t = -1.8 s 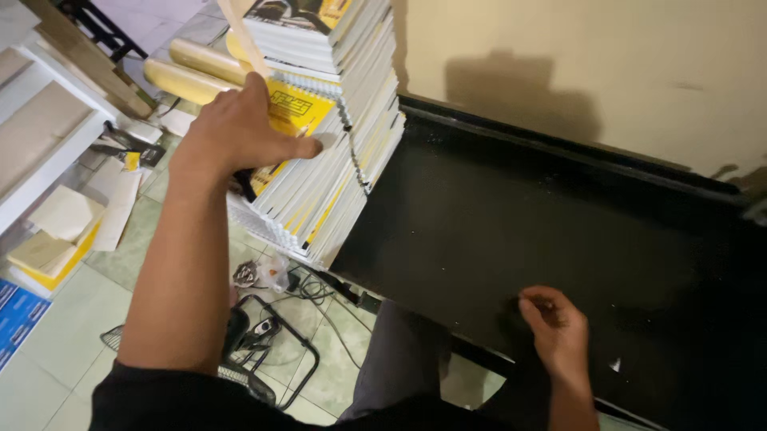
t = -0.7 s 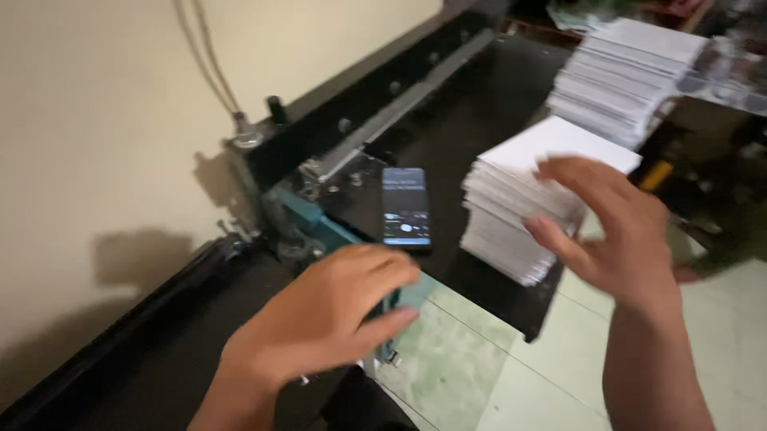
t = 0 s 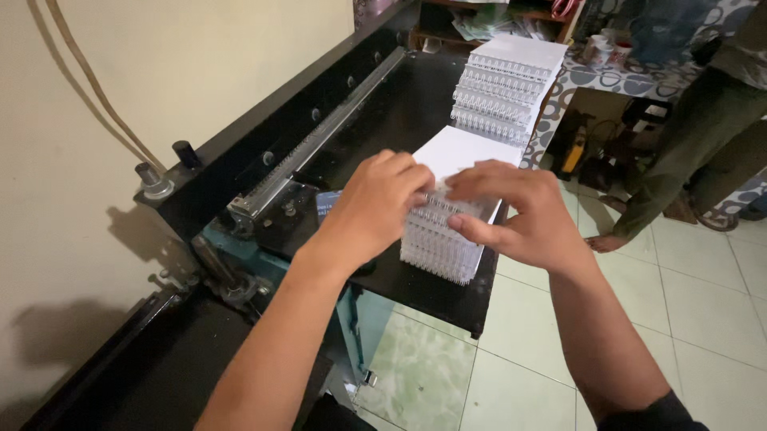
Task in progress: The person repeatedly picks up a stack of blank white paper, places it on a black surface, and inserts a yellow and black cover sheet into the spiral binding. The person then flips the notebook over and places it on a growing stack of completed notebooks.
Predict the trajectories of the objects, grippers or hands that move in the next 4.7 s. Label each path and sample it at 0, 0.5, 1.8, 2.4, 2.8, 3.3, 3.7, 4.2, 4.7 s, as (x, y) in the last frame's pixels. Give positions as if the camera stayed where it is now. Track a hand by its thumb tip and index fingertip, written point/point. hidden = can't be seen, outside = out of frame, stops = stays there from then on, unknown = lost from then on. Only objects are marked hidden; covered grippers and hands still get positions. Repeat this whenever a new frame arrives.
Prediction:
spiral notebook with yellow and black cover: (465, 163) (504, 193) outside outside outside outside outside outside outside
left hand: (424, 199)/(432, 198) (444, 211)/(456, 163) outside outside outside outside outside outside outside
right hand: (449, 231)/(449, 204) (524, 189)/(553, 151) outside outside outside outside outside outside outside

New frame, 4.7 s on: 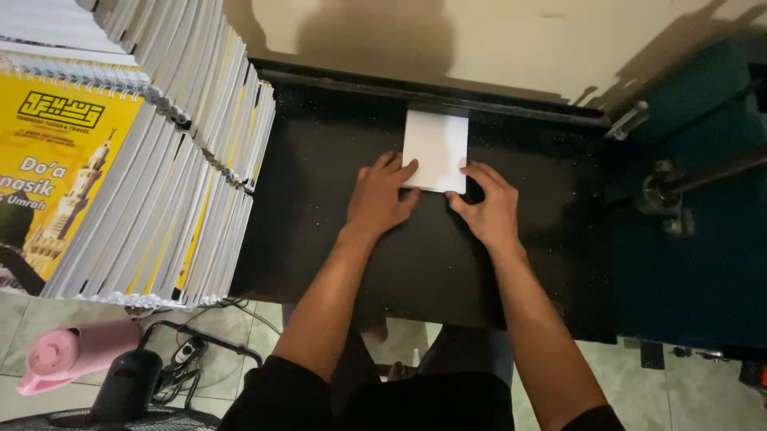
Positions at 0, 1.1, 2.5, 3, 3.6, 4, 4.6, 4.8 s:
spiral notebook with yellow and black cover: (435, 151) (433, 160) (510, 248) (502, 246) (504, 249) (515, 245) (506, 269) (512, 274)
left hand: (418, 197)/(418, 171) (415, 208)/(408, 163) (452, 288)/(492, 247) (433, 277)/(453, 249) (436, 273)/(447, 251) (443, 251)/(461, 240) (546, 219)/(529, 193) (539, 261)/(546, 232)
right hand: (449, 199)/(463, 175) (445, 217)/(475, 176) (472, 282)/(499, 218) (451, 280)/(511, 224) (456, 283)/(521, 222) (470, 277)/(514, 221) (494, 299)/(485, 241) (507, 303)/(491, 239)

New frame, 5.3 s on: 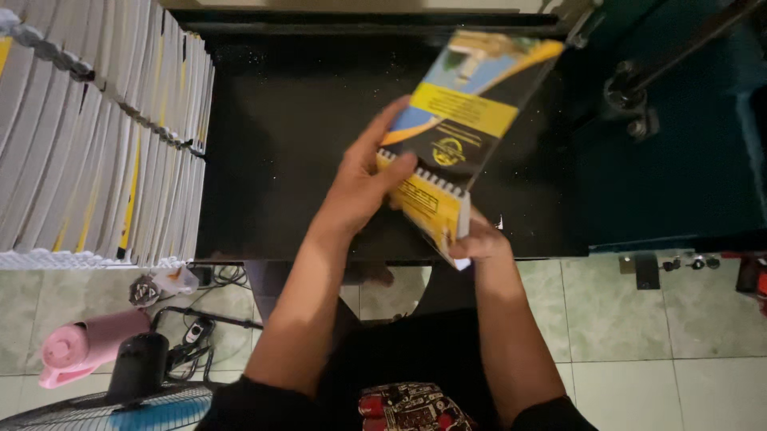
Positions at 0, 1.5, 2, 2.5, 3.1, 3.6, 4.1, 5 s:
spiral notebook with yellow and black cover: (431, 204) (401, 191) (410, 197) (412, 214) (386, 201) (352, 182) outside outside
left hand: (414, 166)/(405, 110) (399, 197)/(375, 165) (399, 206)/(389, 182) (403, 206)/(398, 184) (358, 179)/(334, 159) (354, 246)/(322, 191) outside (33, 133)/outside
right hand: (438, 258)/(421, 194) (415, 197)/(433, 155) (423, 198)/(437, 188) (425, 199)/(437, 178) (402, 213)/(407, 191) (407, 242)/(401, 203) (409, 194)/(409, 189) (409, 196)/(408, 192)

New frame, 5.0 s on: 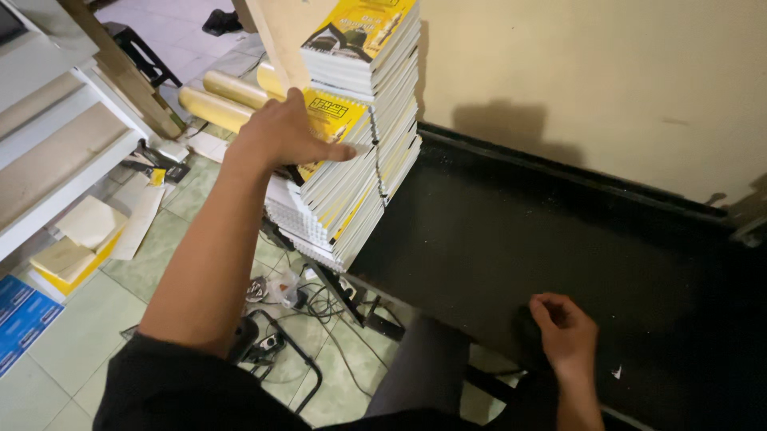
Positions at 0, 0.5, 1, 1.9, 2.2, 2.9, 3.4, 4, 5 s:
spiral notebook with yellow and black cover: hidden hidden hidden hidden hidden outside (454, 427) (446, 407) (542, 234)
left hand: (358, 165)/(300, 115) (360, 164)/(298, 127) (492, 290)/(508, 241) unknown
right hand: (536, 309)/(535, 306) (530, 311)/(528, 305) (633, 367)/(638, 347) unknown

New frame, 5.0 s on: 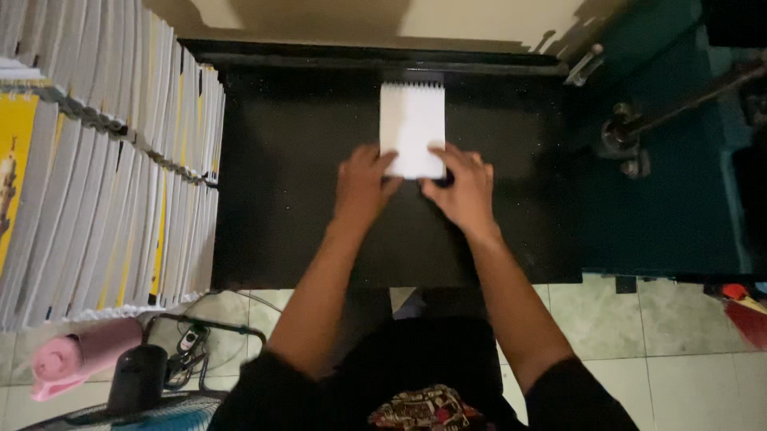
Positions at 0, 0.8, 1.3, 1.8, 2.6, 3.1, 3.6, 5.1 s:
spiral notebook with yellow and black cover: (412, 131) (414, 118) (414, 127) (457, 173) (473, 212) (469, 217) (461, 220) (476, 236)
left hand: (401, 184)/(398, 161) (402, 167)/(400, 144) (403, 174)/(390, 132) (435, 248)/(460, 236) (420, 265)/(443, 237) (425, 283)/(444, 242) (417, 284)/(434, 248) (499, 205)/(499, 186)
right hand: (422, 190)/(430, 158) (422, 170)/(430, 137) (421, 184)/(446, 137) (484, 223)/(471, 175) (450, 250)/(469, 185) (443, 269)/(485, 178) (432, 282)/(479, 182) (482, 252)/(457, 212)

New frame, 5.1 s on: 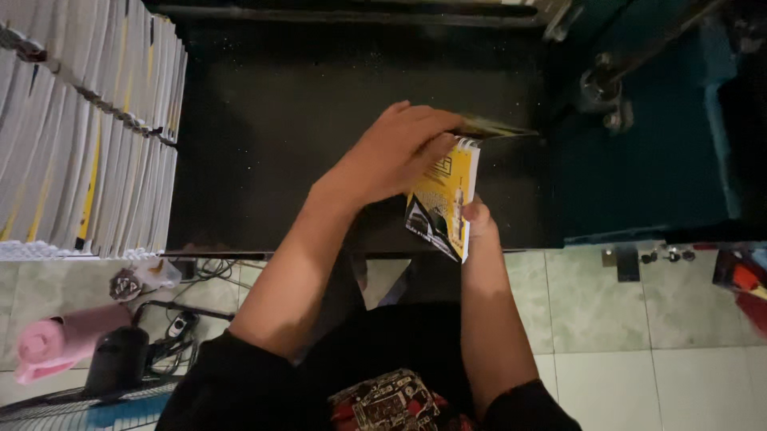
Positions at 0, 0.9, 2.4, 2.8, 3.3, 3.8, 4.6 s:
spiral notebook with yellow and black cover: (443, 195) (393, 218) (318, 299) hidden outside outside outside
left hand: (456, 148)/(459, 132) (399, 199)/(390, 152) (345, 328)/(357, 294) outside outside outside (16, 94)/outside
right hand: (456, 217)/(430, 177) (413, 241)/(423, 226) (228, 389)/(264, 322) (453, 213)/(384, 226) (454, 213)/(394, 224) (452, 221)/(390, 228) (451, 237)/(408, 230)

